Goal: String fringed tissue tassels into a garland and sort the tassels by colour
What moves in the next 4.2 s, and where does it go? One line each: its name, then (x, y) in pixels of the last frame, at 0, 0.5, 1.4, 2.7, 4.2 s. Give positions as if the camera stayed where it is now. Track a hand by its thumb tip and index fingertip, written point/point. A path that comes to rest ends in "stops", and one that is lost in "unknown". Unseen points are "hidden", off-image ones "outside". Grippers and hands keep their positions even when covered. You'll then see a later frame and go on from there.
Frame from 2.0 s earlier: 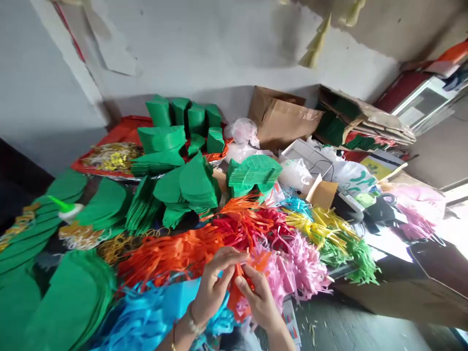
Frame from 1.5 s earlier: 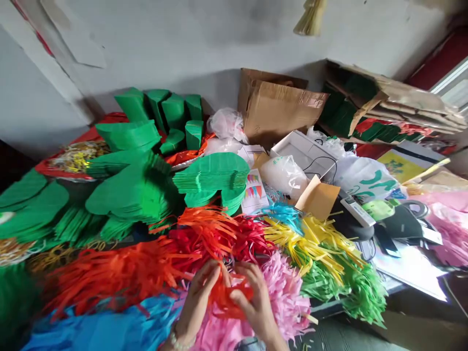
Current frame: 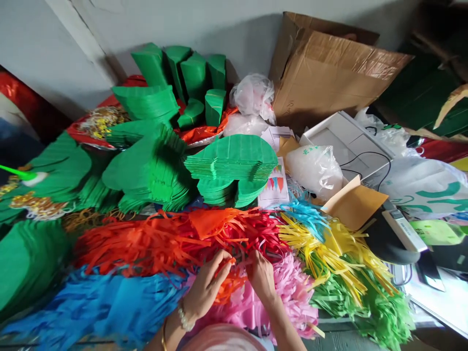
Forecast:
orange fringed tissue tassel: (228, 283) (234, 286) (242, 287) (242, 283) (243, 278)
left hand: (229, 265)/(232, 265) (236, 267)/(239, 269) (250, 278)/(253, 283) (251, 280)/(250, 284) (251, 278)/(253, 278)
right hand: (253, 264)/(249, 260) (287, 270)/(281, 257) (259, 279)/(258, 282) (259, 283)/(256, 284) (263, 281)/(257, 275)

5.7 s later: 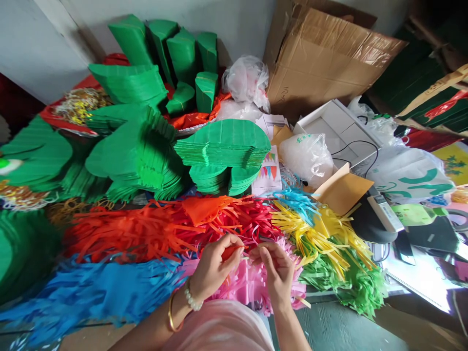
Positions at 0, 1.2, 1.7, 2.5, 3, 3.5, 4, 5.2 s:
orange fringed tissue tassel: (232, 253) (239, 263) (239, 265) (243, 267) (244, 276) (240, 274) (243, 265) (237, 273)
left hand: (244, 250)/(244, 252) (247, 251)/(252, 261) (243, 247)/(249, 249) (237, 247)/(243, 248) (244, 260)/(247, 262) (249, 265)/(245, 272) (242, 262)/(248, 265) (244, 251)/(255, 244)
right hand: (260, 251)/(256, 252) (257, 254)/(252, 254) (255, 251)/(253, 251) (248, 251)/(247, 247) (253, 259)/(243, 262) (259, 268)/(246, 270) (252, 260)/(251, 266) (246, 258)/(243, 262)

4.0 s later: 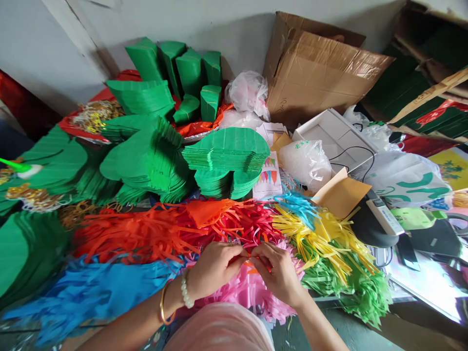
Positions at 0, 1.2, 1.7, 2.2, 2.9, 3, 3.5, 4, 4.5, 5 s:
orange fringed tissue tassel: (245, 262) (239, 269) (235, 272) (242, 256) (241, 253) (239, 255) (240, 258) (241, 258) (236, 277) (245, 283)
left hand: (244, 259)/(249, 262) (246, 248)/(256, 242) (244, 244)/(251, 233) (244, 255)/(249, 247) (242, 248)/(246, 249) (244, 248)/(245, 253) (245, 252)/(246, 259) (241, 253)/(244, 254) (244, 252)/(245, 257) (246, 251)/(245, 255)
right hand: (253, 257)/(252, 263) (247, 255)/(244, 259) (252, 252)/(249, 250) (252, 251)/(249, 252) (263, 244)/(257, 240) (263, 244)/(259, 247) (255, 249)/(255, 253) (252, 253)/(250, 251) stops

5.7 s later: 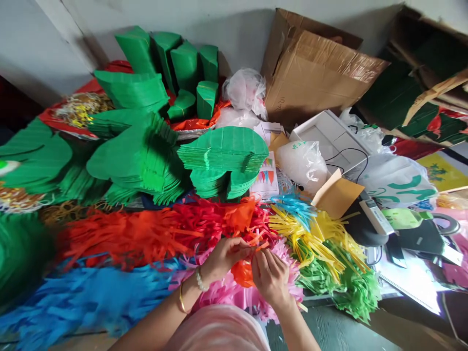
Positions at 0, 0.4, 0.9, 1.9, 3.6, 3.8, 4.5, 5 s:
orange fringed tissue tassel: (245, 269) (247, 263) (249, 254) (259, 257) (168, 319) (96, 327) (125, 288) (120, 288)
left hand: (254, 251)/(253, 255) (251, 247)/(250, 250) (253, 237)/(252, 249) (262, 248)/(264, 242) (151, 330)/(170, 319) outside/(85, 329) (97, 315)/(117, 298) (91, 312)/(111, 303)
right hand: (259, 255)/(254, 265) (256, 252)/(251, 254) (258, 246)/(253, 244) (270, 233)/(267, 233) (175, 285)/(181, 281) (130, 291)/(137, 289) (140, 273)/(143, 267) (124, 314)/(117, 297)

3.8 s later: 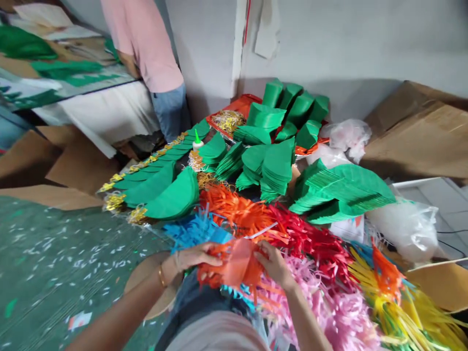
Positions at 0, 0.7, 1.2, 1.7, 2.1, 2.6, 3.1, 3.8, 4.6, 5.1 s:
orange fringed tissue tassel: (235, 263) (234, 247) (232, 246) (233, 242) (241, 245) (233, 237) (234, 240) (246, 248) (239, 242) (240, 243)
left hand: (222, 265)/(227, 260) (216, 255)/(229, 252) (217, 251)/(227, 253) (226, 233)/(227, 232) (230, 241)/(240, 241) (221, 217)/(220, 220) (226, 231)/(213, 234) (229, 245)/(240, 243) (230, 243)/(234, 245) (231, 236)/(230, 237)
right hand: (256, 252)/(256, 253) (246, 243)/(245, 239) (231, 266)/(228, 251) (245, 245)/(242, 249) (247, 246)/(245, 250) (248, 245)/(247, 250) (247, 246)/(246, 248) (259, 254)/(261, 245) (242, 257)/(239, 248) (252, 248)/(251, 254)

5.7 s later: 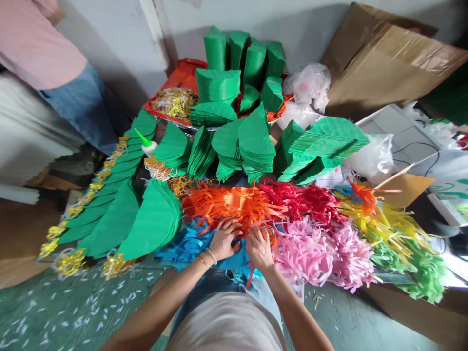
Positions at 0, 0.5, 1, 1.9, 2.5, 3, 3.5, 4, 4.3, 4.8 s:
orange fringed tissue tassel: (244, 232) (245, 230) (248, 230) (244, 227) (246, 229) (242, 227) (249, 218) (257, 227) (293, 239) (356, 239)
left hand: (239, 241)/(244, 235) (238, 230)/(237, 232) (233, 232)/(239, 230) (238, 234)/(243, 235) (238, 232)/(237, 231) (237, 236)/(241, 234) (237, 214)/(243, 214) (254, 226)/(258, 229) (281, 232)/(293, 233) (347, 230)/(347, 232)
right hand: (247, 241)/(243, 238) (255, 233)/(253, 234) (262, 234)/(258, 232) (247, 236)/(244, 235) (252, 233)/(251, 236) (248, 236)/(245, 236) (254, 224)/(257, 212) (265, 227)/(261, 235) (305, 237)/(296, 233) (365, 233)/(356, 229)

